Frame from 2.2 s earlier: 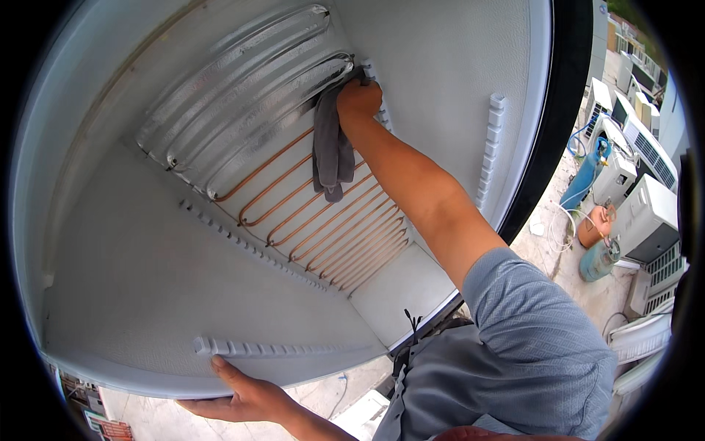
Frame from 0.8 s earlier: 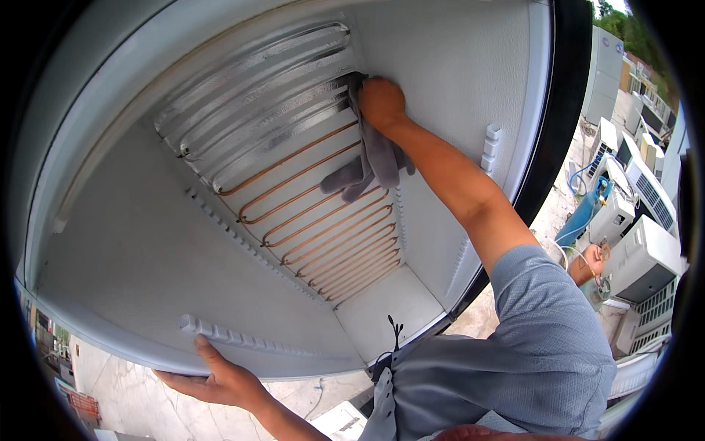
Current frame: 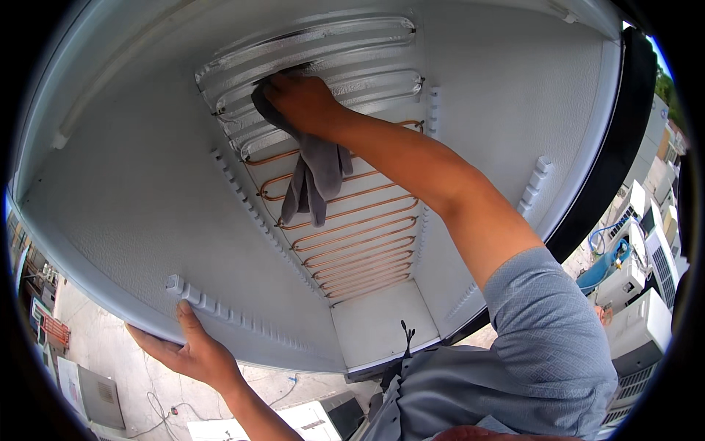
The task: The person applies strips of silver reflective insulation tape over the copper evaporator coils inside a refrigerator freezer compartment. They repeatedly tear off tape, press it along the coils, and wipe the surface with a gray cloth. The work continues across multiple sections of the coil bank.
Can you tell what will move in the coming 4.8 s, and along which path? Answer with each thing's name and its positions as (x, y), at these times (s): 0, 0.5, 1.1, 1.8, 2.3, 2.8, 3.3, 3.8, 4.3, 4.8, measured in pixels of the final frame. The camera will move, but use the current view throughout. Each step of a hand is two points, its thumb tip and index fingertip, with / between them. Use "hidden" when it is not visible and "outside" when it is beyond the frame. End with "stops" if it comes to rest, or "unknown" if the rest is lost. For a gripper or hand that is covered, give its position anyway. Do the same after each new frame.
gray cloth: (314, 158) (430, 126) (302, 178) (307, 184) (291, 162) (297, 192) (307, 173) (377, 154) (391, 170) (379, 176)
left hand: (175, 304)/(126, 315) (179, 299)/(125, 309) (185, 303)/(128, 313) (186, 300)/(128, 310) (188, 300)/(130, 307) (188, 299)/(131, 307) (191, 296)/(131, 302) (191, 293)/(135, 298) (177, 298)/(128, 306) (176, 300)/(127, 309)
right hand: (281, 104)/(274, 92) (412, 58)/(416, 51) (252, 133)/(251, 122) (254, 155)/(248, 151) (247, 130)/(233, 125) (248, 154)/(239, 145) (280, 139)/(262, 127) (378, 113)/(379, 88) (400, 113)/(410, 104) (400, 117)/(411, 102)

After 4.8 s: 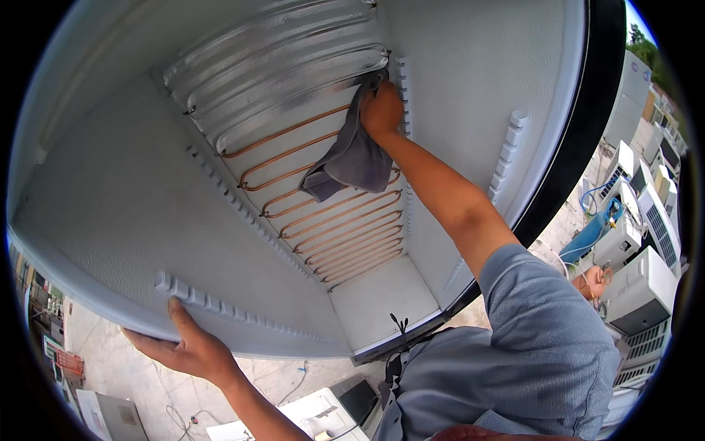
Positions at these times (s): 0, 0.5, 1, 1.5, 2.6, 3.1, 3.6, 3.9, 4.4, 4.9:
gray cloth: (355, 154) (371, 149) (377, 156) (365, 190) (384, 394) outside (317, 433) stops
roll of silver foil tape: outside outside outside outside outside outside outside outside (269, 436) (308, 417)
left hand: (166, 301)/(123, 319) (167, 303)/(119, 321) (163, 306)/(118, 324) (179, 315)/(133, 329) (363, 405)/(363, 401) outside outside outside outside/(284, 440) (309, 433)/(319, 423)
right hand: (368, 93)/(378, 77) (370, 86)/(386, 67) (360, 97)/(384, 70) (345, 151)/(349, 145) (354, 396)/(350, 387) (355, 404)/(357, 399) (360, 389)/(363, 384) (368, 386)/(370, 381) (331, 411)/(329, 403) (303, 391)/(308, 400)

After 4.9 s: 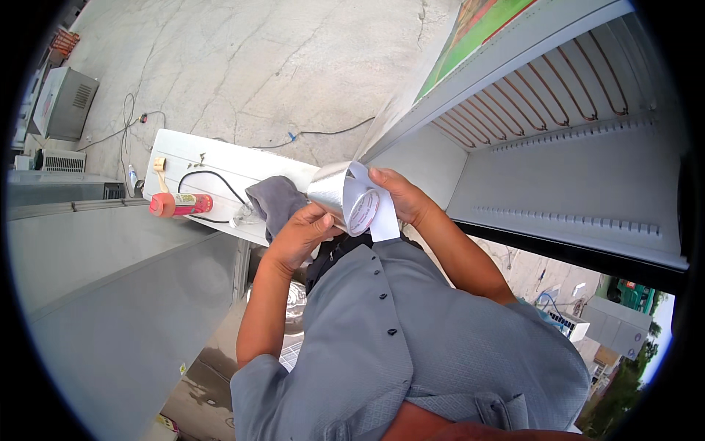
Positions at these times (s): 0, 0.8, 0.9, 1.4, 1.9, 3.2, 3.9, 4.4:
roll of silver foil tape: (347, 196) (503, 162) (533, 134) (550, 10) (539, 30) outside (526, 115) (431, 189)
left hand: (329, 216)/(342, 210) (488, 165)/(476, 131) (519, 138)/(509, 105) (553, 12)/outside (553, 35)/(538, 23) outside (513, 73)/(509, 88) (413, 161)/(419, 171)
right hand: (374, 165)/(347, 175) (544, 167)/(546, 164) (567, 152)/(565, 148) (599, 107)/(595, 107) (601, 104)/(600, 103) (613, 104)/(612, 102) (537, 117)/(534, 117) (430, 182)/(433, 166)

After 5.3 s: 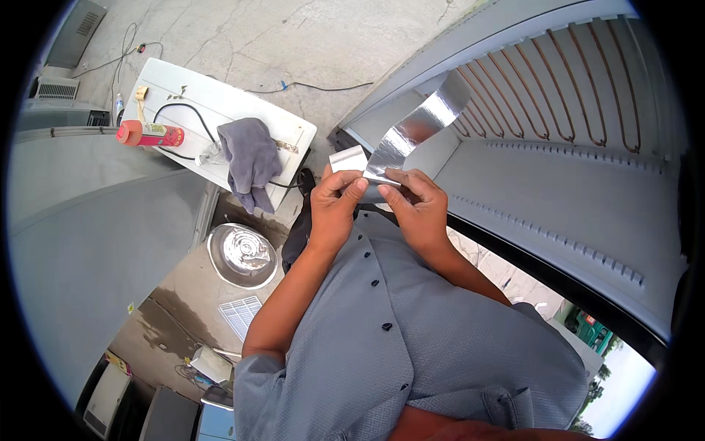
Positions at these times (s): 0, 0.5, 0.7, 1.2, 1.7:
roll of silver foil tape: (348, 164) (432, 191) (423, 189) (372, 177) (354, 181)
left hand: (366, 182)/(366, 177) (440, 202)/(443, 166) (438, 205)/(438, 168) (388, 193)/(386, 161) (374, 182)/(374, 179)
right hand: (383, 190)/(386, 174) (455, 205)/(450, 196) (445, 205)/(445, 196) (406, 175)/(394, 173) (371, 173)/(368, 169)

